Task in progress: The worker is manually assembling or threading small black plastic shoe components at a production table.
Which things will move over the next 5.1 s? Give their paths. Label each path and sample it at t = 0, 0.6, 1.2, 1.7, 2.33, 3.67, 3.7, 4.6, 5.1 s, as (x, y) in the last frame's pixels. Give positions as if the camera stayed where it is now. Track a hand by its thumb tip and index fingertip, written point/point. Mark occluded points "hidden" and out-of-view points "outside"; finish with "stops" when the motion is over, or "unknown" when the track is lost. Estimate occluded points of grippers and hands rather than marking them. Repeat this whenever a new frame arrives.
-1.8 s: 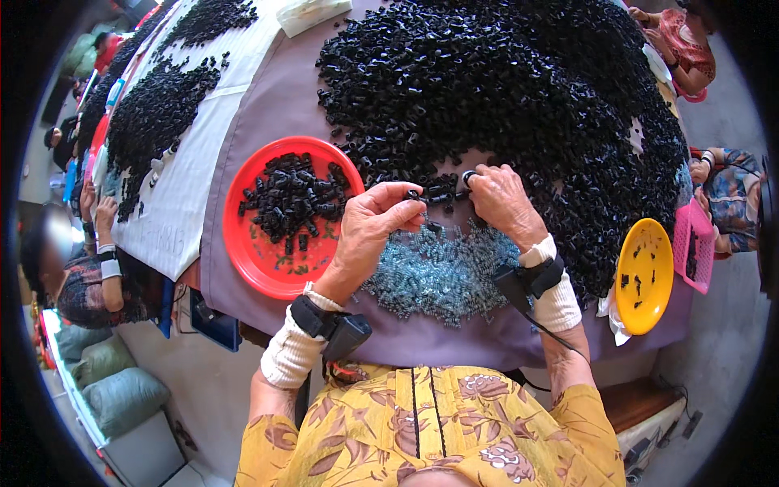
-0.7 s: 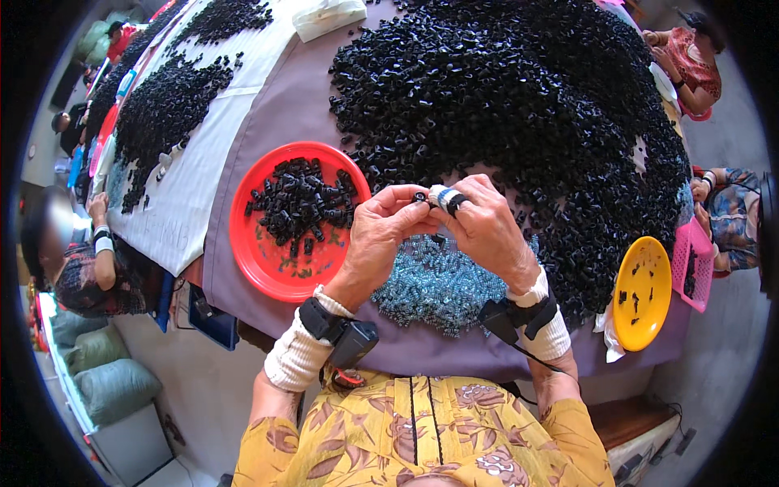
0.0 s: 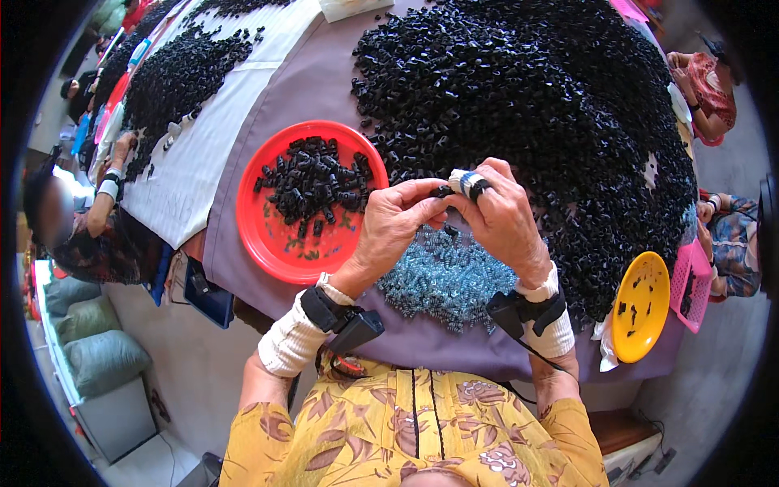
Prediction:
small black plastic piece: (437, 192) (438, 196) (440, 196) (441, 201) (440, 204) (441, 206) (441, 206) (436, 214) (442, 202)
left hand: (441, 199)/(445, 184) (440, 206)/(444, 188) (439, 205)/(443, 187) (436, 210)/(444, 192) (432, 214)/(441, 197) (432, 217)/(441, 199) (432, 215)/(440, 198) (428, 221)/(436, 209) (433, 205)/(442, 199)
right hand: (457, 194)/(461, 190) (457, 201)/(463, 195) (459, 199)/(466, 195) (454, 209)/(466, 211) (454, 211)/(463, 215) (463, 217)/(466, 214) (463, 217)/(465, 213) (462, 222)/(459, 218) (448, 214)/(461, 209)

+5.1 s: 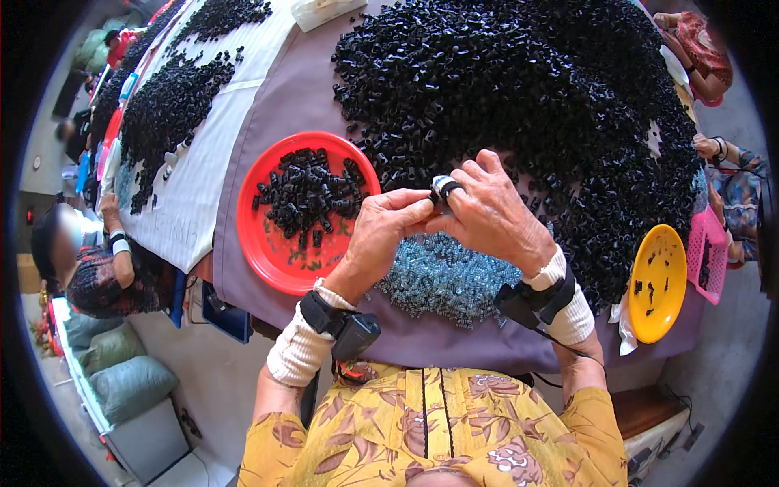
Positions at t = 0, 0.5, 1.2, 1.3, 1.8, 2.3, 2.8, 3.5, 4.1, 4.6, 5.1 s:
small black plastic piece: hidden hidden hidden hidden hidden hidden (445, 196) (421, 190) (437, 196) (443, 197) (437, 188)
left hand: (425, 202)/(435, 195) (423, 196)/(439, 197) (414, 188)/(435, 207) (426, 199)/(441, 212) (274, 202)/(302, 203) (419, 196)/(428, 194) (430, 196)/(441, 190) (412, 194)/(421, 181) (429, 201)/(435, 189) (439, 202)/(443, 189) (438, 194)/(439, 180)
right hand: (442, 210)/(455, 203) (433, 209)/(454, 203) (431, 214)/(451, 208) (433, 217)/(453, 211) (497, 182)/(508, 177) (481, 205)/(486, 195) (462, 206)/(468, 189) (470, 223)/(475, 223) (467, 204)/(468, 195) (457, 197)/(450, 173) (446, 185)/(445, 167)

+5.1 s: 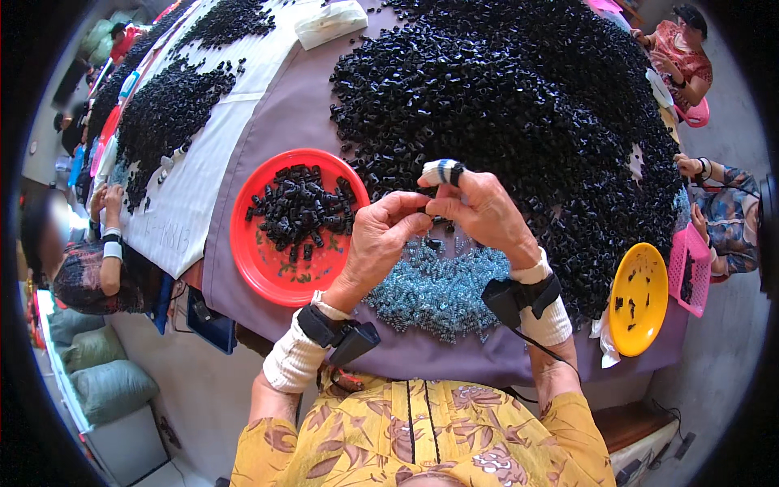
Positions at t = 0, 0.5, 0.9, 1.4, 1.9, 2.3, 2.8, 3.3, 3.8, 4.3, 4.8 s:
small black plastic piece: (425, 208) (416, 206) (415, 221) (413, 205) (417, 209) (418, 212) (420, 213) (419, 217) (426, 214) (427, 214) (428, 221)
left hand: (425, 214)/(427, 201) (413, 213)/(416, 201) (417, 226)/(422, 219) (412, 212)/(414, 200) (416, 216)/(422, 199) (415, 222)/(424, 203) (417, 219)/(421, 202) (412, 225)/(419, 209) (417, 215)/(426, 208) (411, 212)/(425, 212) (416, 212)/(432, 222)
right hand: (433, 206)/(433, 189) (454, 230)/(457, 227) (427, 240)/(440, 235) (433, 213)/(436, 202) (434, 214)/(440, 208) (432, 218)/(444, 212) (439, 218)/(443, 215) (442, 224)/(440, 220) (422, 226)/(442, 220) (423, 223)/(442, 216) (418, 232)/(433, 220)

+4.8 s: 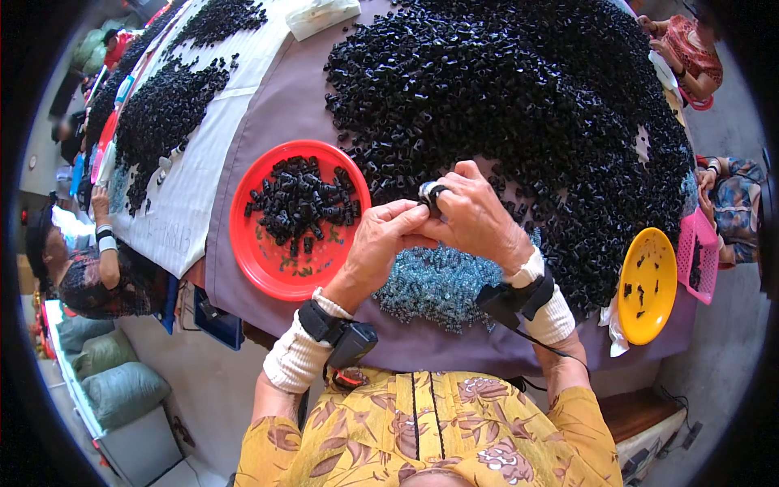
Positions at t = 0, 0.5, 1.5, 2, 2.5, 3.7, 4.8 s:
left hand: (416, 200)/(434, 210) (298, 208)/(320, 220) (408, 200)/(417, 198) (413, 202)/(422, 198) (421, 206)/(428, 199) (432, 201)/(438, 189) (405, 200)/(410, 188)
right hand: (420, 221)/(435, 207) (455, 207)/(458, 205) (449, 231)/(454, 227) (471, 211)/(472, 211) (451, 208)/(457, 199) (442, 195)/(439, 178) (460, 184)/(462, 185)

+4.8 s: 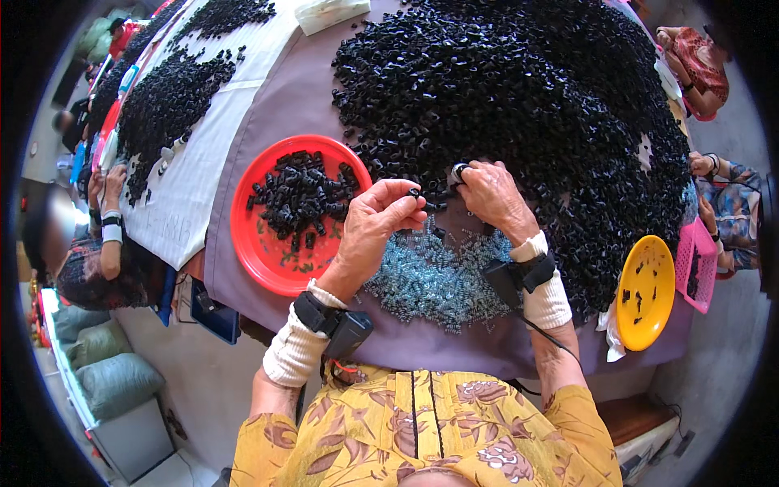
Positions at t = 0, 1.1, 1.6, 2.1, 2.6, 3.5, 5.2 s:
small black plastic piece: (415, 194) (427, 190) (435, 188) (433, 188) (433, 193) (435, 198) (439, 209)
left hand: (409, 198)/(414, 187) (419, 190)/(426, 181) (423, 189)/(428, 179) (424, 193)/(429, 182) (433, 199)/(435, 183) (430, 206)/(435, 191) (404, 189)/(430, 210)
right hand: (462, 185)/(464, 186) (438, 203)/(443, 192) (444, 200)/(449, 184) (454, 196)/(459, 185) (447, 200)/(450, 188) (450, 207)/(457, 207) (433, 214)/(450, 209)

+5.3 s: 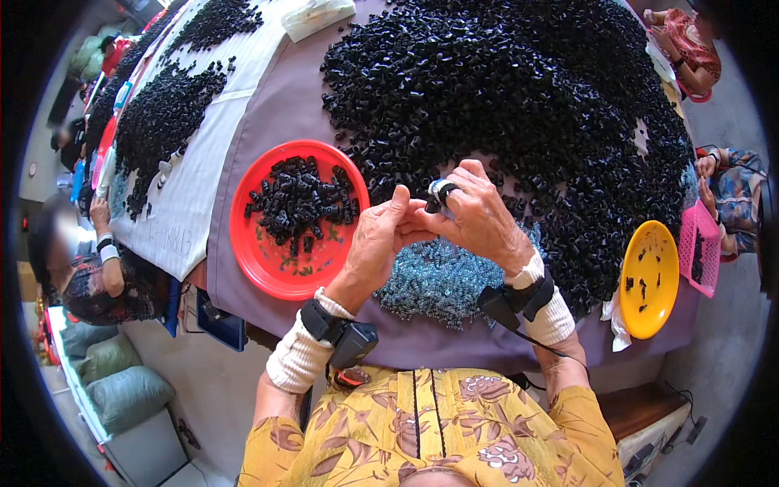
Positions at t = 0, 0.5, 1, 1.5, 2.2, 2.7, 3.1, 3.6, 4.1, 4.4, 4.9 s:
small black plastic piece: hidden hidden hidden (439, 197) (417, 193) (424, 194) (424, 198) (425, 193) (427, 197) (426, 198) (418, 190)
left hand: (395, 187)/(423, 207) (319, 193)/(343, 194) (336, 191)/(353, 198) (431, 194)/(432, 187) (408, 197)/(417, 184) (417, 200)/(423, 186) (421, 203)/(426, 188) (424, 199)/(428, 182) (425, 203)/(429, 186) (424, 207)/(428, 190) (417, 198)/(420, 183)
right hand: (427, 212)/(444, 206) (464, 182)/(478, 177) (462, 192)/(468, 186) (453, 198)/(456, 193) (468, 199)/(470, 197) (436, 196)/(442, 189) (435, 200)/(442, 192) (436, 195)/(442, 185) (436, 193)/(460, 192) (435, 192)/(463, 191) (444, 181)/(460, 178)

